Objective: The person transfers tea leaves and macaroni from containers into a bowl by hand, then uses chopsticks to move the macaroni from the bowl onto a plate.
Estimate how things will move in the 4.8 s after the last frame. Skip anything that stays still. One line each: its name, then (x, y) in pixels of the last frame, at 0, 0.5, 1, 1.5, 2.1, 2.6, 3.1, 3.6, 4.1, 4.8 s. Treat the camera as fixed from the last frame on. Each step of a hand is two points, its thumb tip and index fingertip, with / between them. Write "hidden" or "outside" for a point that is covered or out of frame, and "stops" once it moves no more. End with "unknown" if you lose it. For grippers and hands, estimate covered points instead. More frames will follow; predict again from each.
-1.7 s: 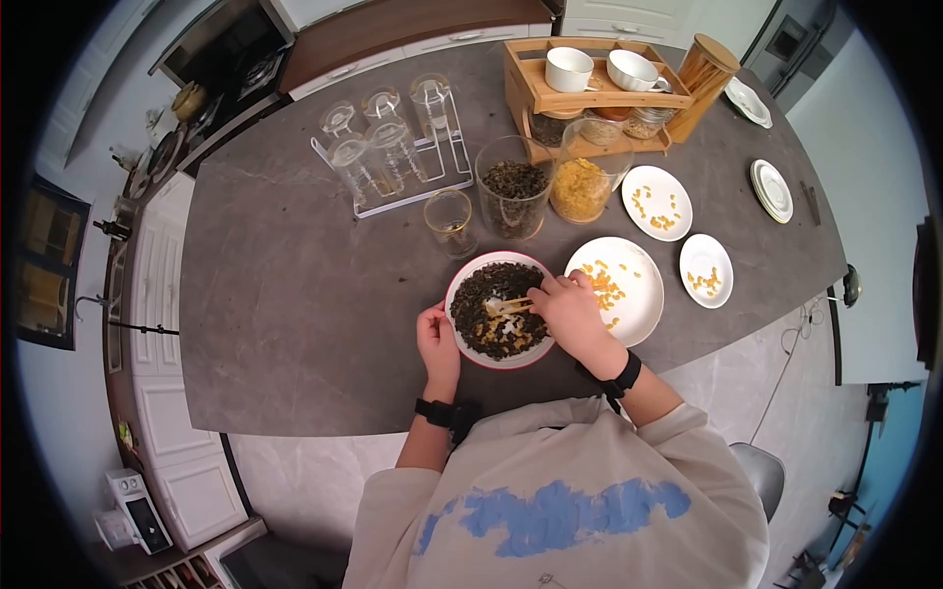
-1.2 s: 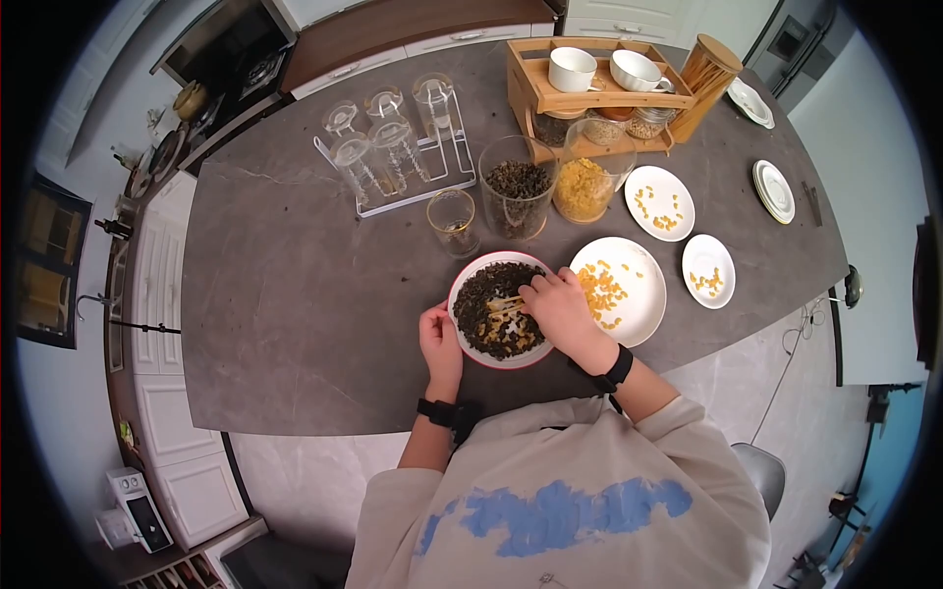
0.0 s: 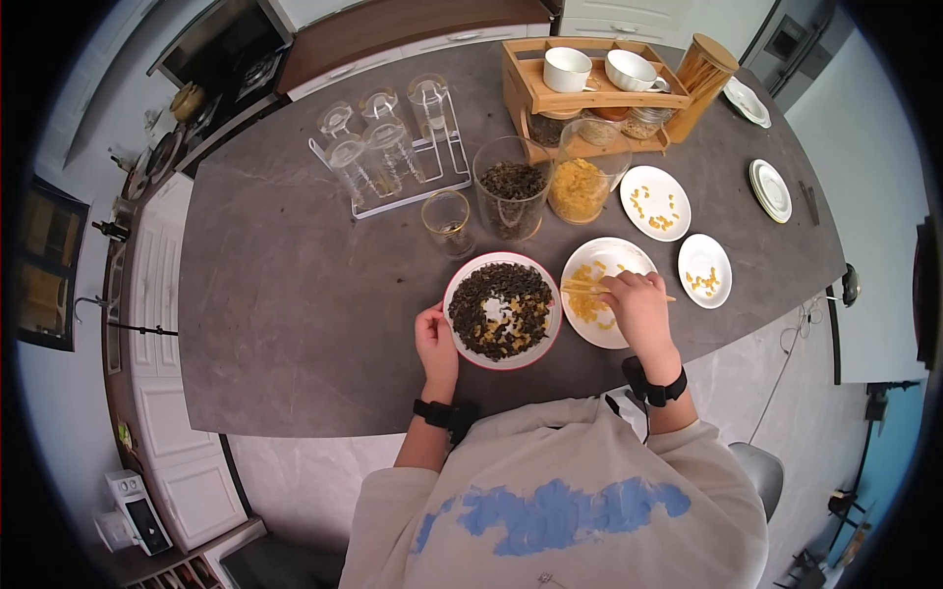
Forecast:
pair of wooden chopsticks: (595, 289) (601, 301) (543, 303) (532, 306) (534, 310) (531, 306) (526, 307) (513, 296) (507, 296) (533, 306)
right hand: (603, 301)/(605, 286) (607, 312)/(611, 298) (554, 312)/(558, 302) (543, 314)/(552, 314) (546, 316)/(553, 316) (544, 313)/(547, 306) (545, 307)/(542, 302) (535, 294)/(527, 288) (527, 288)/(520, 288) (552, 306)/(547, 297)

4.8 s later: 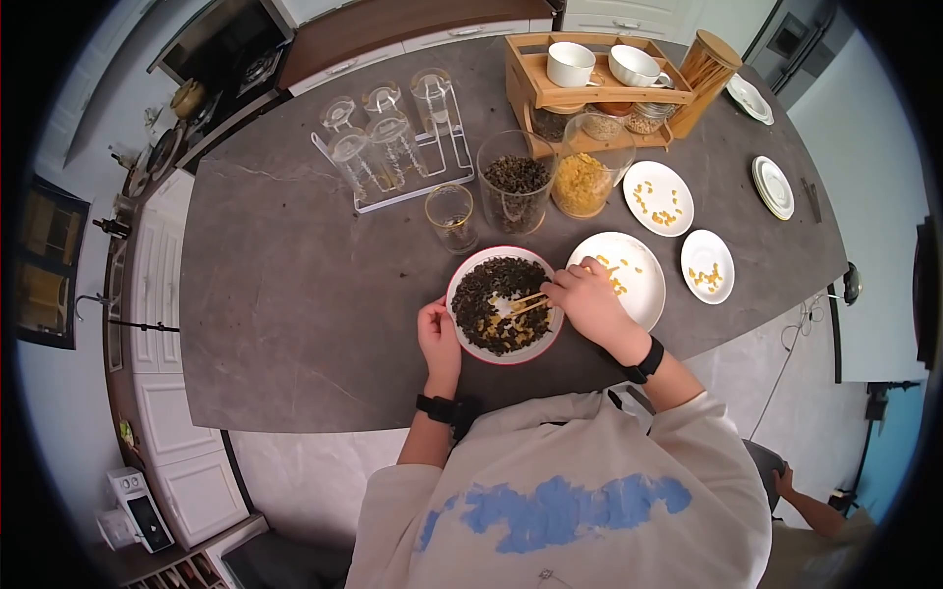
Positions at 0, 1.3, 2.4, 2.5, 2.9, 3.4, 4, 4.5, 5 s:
pair of wooden chopsticks: (536, 300) (560, 316) (539, 320) (537, 321) (535, 322) (616, 302) (589, 313) (552, 327) (550, 310)
right hand: (555, 301)/(550, 292) (577, 324)/(575, 309) (556, 321)/(557, 317) (556, 322)/(556, 321) (555, 324)/(555, 322) (625, 313)/(626, 303) (601, 321)/(602, 308) (571, 327)/(570, 326) (567, 317)/(566, 307)

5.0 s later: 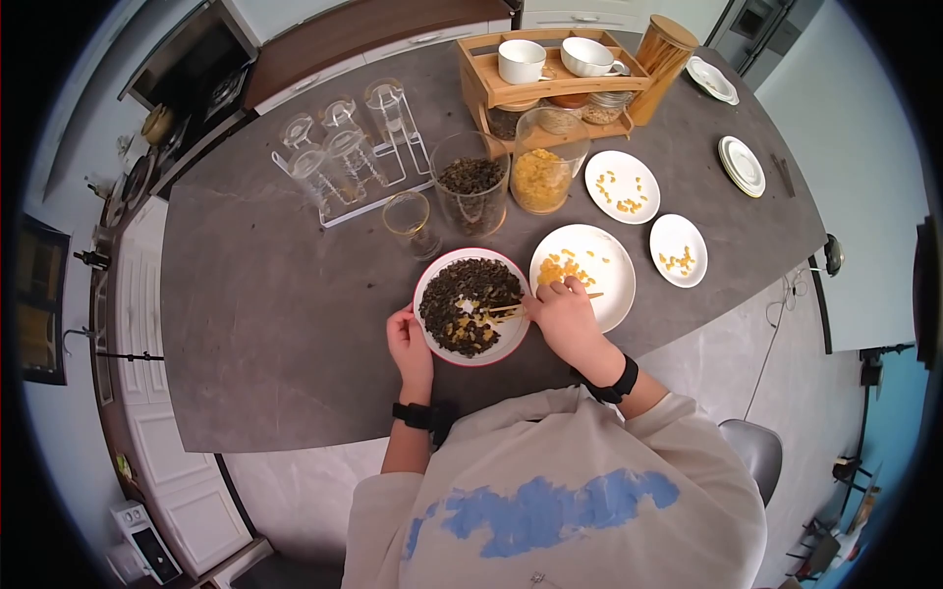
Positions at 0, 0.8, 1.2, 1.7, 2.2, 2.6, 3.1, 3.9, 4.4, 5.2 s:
pair of wooden chopsticks: (516, 308) (514, 322) (515, 320) (533, 306) (512, 321) (531, 310) (585, 294) (519, 294) (512, 301) (510, 304)
right hand: (534, 313)/(532, 303) (532, 325)/(532, 319) (533, 320)/(530, 314) (548, 315)/(547, 302) (531, 323)/(529, 319) (548, 316)/(549, 310) (594, 304)/(596, 293) (533, 306)/(533, 290) (528, 312)/(528, 299) (525, 312)/(526, 303)

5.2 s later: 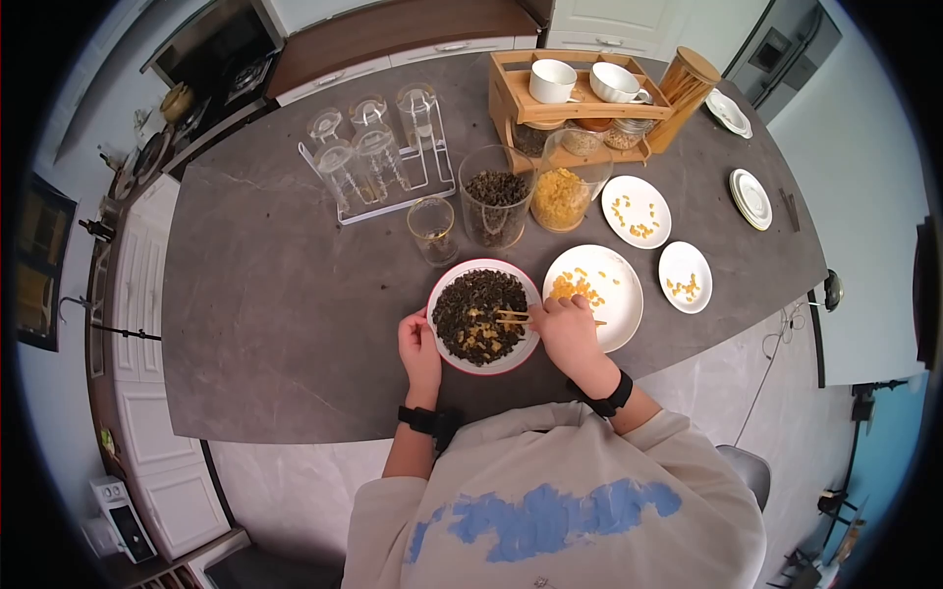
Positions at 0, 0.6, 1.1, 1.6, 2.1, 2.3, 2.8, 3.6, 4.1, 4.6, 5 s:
pair of wooden chopsticks: (523, 317) (531, 314) (522, 317) (524, 320) (523, 325) (521, 329) (523, 327) (576, 298) (510, 338) (524, 315) (511, 317)
right hand: (537, 325)/(539, 317) (548, 320)/(547, 315) (536, 322)/(538, 322) (534, 327)/(542, 321) (535, 332)/(540, 323) (533, 333)/(537, 325) (539, 331)/(538, 322) (583, 310)/(587, 303) (525, 345)/(523, 333) (538, 325)/(539, 314) (525, 324)/(527, 317)

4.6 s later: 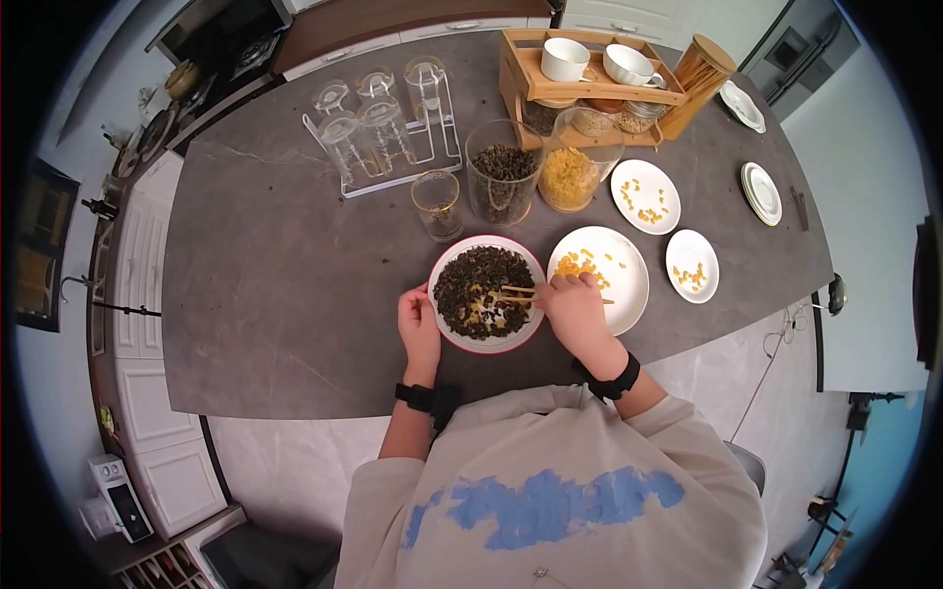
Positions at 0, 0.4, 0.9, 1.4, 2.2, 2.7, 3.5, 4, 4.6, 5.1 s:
pair of wooden chopsticks: (528, 294) (514, 296) (516, 300) (596, 289) (517, 301) (522, 299) (518, 306) (548, 293) (588, 291) (538, 293)
right hand: (541, 305)/(542, 294) (528, 303)/(531, 296) (529, 306)/(532, 299) (604, 299)/(608, 292) (530, 308)/(530, 300) (535, 306)/(538, 300) (531, 312)/(532, 302) (559, 303)/(563, 295) (595, 301)/(601, 299) (548, 304)/(548, 289)

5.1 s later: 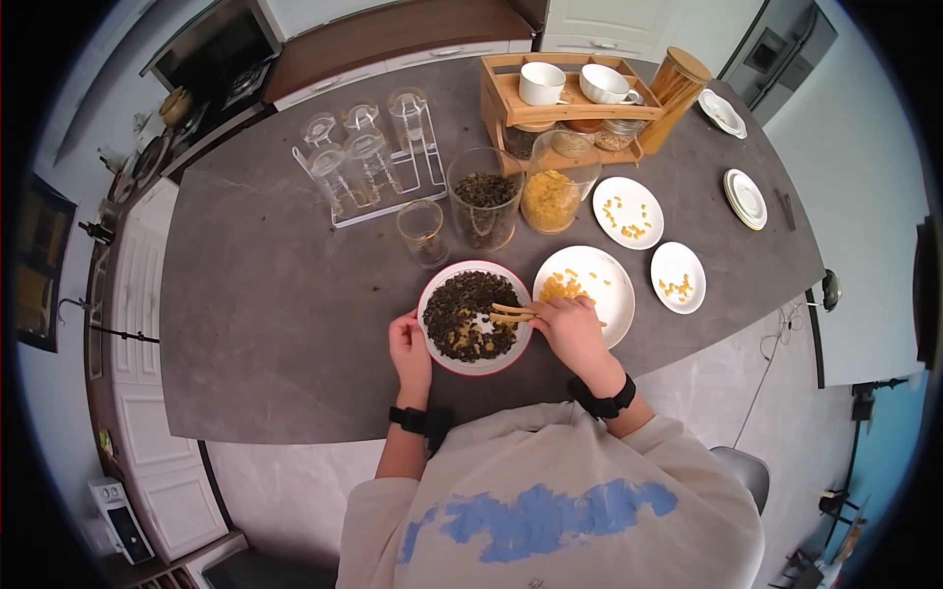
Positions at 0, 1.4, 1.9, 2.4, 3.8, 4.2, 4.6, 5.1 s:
pair of wooden chopsticks: (523, 314) (590, 303) (528, 320) (519, 318) (514, 320) (572, 298) (536, 311) (505, 323)
right hand: (534, 324)/(533, 310) (597, 313)/(601, 305) (541, 327)/(543, 316) (538, 320)/(534, 312) (532, 323)/(533, 321) (582, 310)/(587, 303) (551, 320)/(553, 308) (519, 329)/(517, 319)

